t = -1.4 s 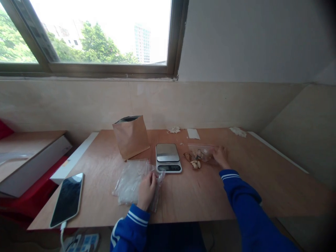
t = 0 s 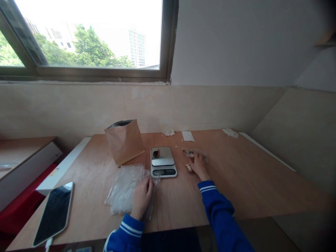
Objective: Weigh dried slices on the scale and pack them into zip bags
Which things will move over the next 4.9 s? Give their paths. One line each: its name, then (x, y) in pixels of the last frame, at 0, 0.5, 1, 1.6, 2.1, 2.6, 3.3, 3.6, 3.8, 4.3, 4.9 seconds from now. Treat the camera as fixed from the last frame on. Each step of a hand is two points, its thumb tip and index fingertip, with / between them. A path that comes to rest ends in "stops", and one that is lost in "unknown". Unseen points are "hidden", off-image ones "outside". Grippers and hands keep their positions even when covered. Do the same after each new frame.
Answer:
brown paper pouch: (125, 142) (125, 142) (125, 142) (125, 142) (125, 142) (129, 144) (135, 158) stops
bunch of pale dried slices: (189, 167) (189, 165) (162, 154) stops
left hand: (152, 181)/(154, 186) (152, 181)/(154, 186) (151, 181)/(154, 187) (136, 182)/(140, 179) (122, 141)/(114, 130) (121, 138)/(121, 139) (129, 171)/(129, 165) (132, 174)/(133, 167) (132, 173)/(133, 167) (128, 173)/(128, 167) (128, 172)/(127, 167)
right hand: (191, 158)/(193, 151) (186, 167)/(186, 164) (166, 157)/(166, 151) (187, 176)/(185, 175) (187, 176)/(185, 175) (185, 176)/(182, 175) (140, 175)/(133, 173) unknown

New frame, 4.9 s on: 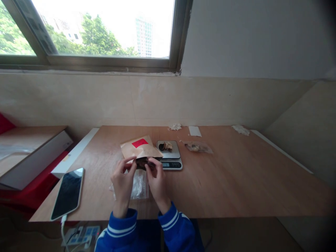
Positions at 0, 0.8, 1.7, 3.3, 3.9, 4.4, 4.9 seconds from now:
dark curled dried slice: (146, 162) (176, 148) stops
right hand: (149, 166)/(149, 161) (177, 151)/(176, 147) (140, 170)/(136, 166) (146, 166)/(138, 161) unknown

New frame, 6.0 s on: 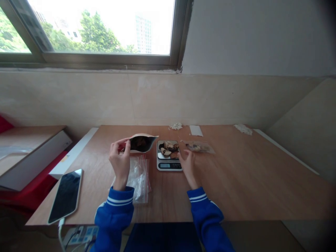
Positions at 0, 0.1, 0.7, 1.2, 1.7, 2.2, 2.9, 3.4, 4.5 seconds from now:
brown paper pouch: (140, 143) (139, 143) (135, 137) (129, 133) stops
clear zip bag with red seal: hidden hidden hidden hidden (137, 177) (144, 181) (152, 163) (156, 168) (152, 165)
left hand: (128, 141)/(127, 140) (127, 141)/(126, 139) (120, 126)/(119, 128) (123, 142)/(115, 142) (149, 178)/(146, 179) (152, 172)/(152, 178) (144, 155)/(144, 165) (147, 158)/(146, 168) (147, 163)/(148, 172)
right hand: (180, 153)/(183, 152) (183, 154)/(186, 153) (189, 168)/(189, 164) (190, 168)/(190, 164) (188, 167)/(189, 164) (157, 181)/(156, 182) (180, 155)/(182, 155) (180, 153)/(181, 155) (172, 151)/(167, 148)

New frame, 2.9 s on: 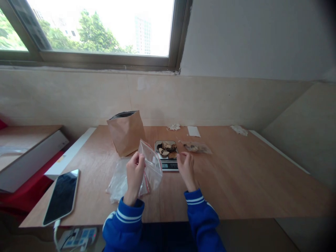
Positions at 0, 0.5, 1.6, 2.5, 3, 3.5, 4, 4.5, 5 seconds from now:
clear zip bag with red seal: (151, 163) (154, 168) (151, 165) (152, 172) (147, 171) (142, 168) (146, 169) (149, 174) (158, 173)
pale oval dried slice: (164, 153) (164, 153) (164, 153) (154, 153) (144, 165) (143, 166) (145, 168) hidden hidden
left hand: (143, 155)/(142, 165) (145, 158)/(145, 168) (145, 163)/(146, 171) (147, 163)/(147, 172) (138, 162)/(139, 172) (132, 164)/(132, 175) (137, 164)/(138, 175) (140, 167)/(141, 177) (145, 167)/(146, 178)
right hand: (178, 155)/(180, 155) (178, 153)/(179, 155) (170, 151)/(165, 149) (158, 157)/(158, 152) (164, 152)/(161, 151) (162, 148)/(160, 147) (149, 156)/(149, 161) (147, 165)/(140, 164) (169, 148)/(170, 141)

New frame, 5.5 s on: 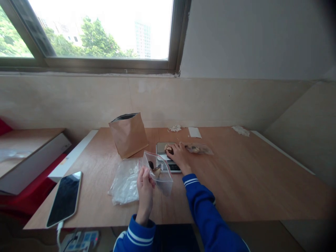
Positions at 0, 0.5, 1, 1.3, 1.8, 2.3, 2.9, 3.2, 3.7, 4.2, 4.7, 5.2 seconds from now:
clear zip bag with red seal: (159, 174) (158, 171) (155, 166) (155, 167) (151, 168) (154, 173) (164, 175) (166, 173) (166, 176) (168, 176) stops
dark curled dried slice: (171, 151) (169, 151) (170, 160) (167, 153) hidden hidden hidden hidden hidden hidden hidden hidden
left hand: (148, 167)/(148, 178) (150, 163)/(150, 174) (149, 166)/(150, 176) (147, 167)/(149, 178) (141, 166)/(143, 176) (145, 166)/(147, 175) (157, 170)/(159, 168) (153, 164)/(157, 166) (153, 165)/(157, 167) (153, 167)/(155, 168) stops
right hand: (168, 151)/(169, 148) (166, 145)/(166, 151) (160, 158)/(162, 162) (159, 154)/(162, 149) (158, 157)/(156, 158) (161, 166)/(155, 164) (172, 163)/(166, 163) (181, 161)/(175, 161) (181, 168)/(178, 170) (183, 168)/(181, 169) (187, 168)/(182, 166) (186, 169)/(182, 169)

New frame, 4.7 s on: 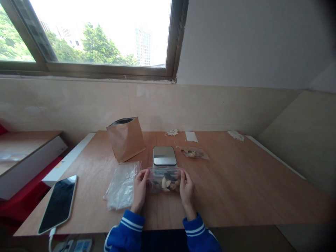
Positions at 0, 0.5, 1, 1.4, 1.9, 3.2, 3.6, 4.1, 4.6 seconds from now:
clear zip bag with red seal: (164, 180) (165, 181) (165, 182) (165, 182) (164, 182) (163, 183) (163, 184) (163, 186) (160, 186)
left hand: (149, 171)/(151, 172) (148, 172)/(149, 172) (152, 174)/(152, 173) (152, 173)/(153, 172) (152, 174)/(152, 173) (155, 176)/(157, 175) (156, 176)/(156, 176) (160, 180)/(162, 179) (156, 179)/(160, 182)
right hand: (183, 172)/(178, 170) (181, 173)/(178, 173) (178, 173)/(176, 172) (178, 173)/(177, 172) (178, 173)/(177, 172) (171, 176)/(170, 175) (172, 176)/(171, 177) (164, 179)/(162, 181) (160, 178)/(158, 181)

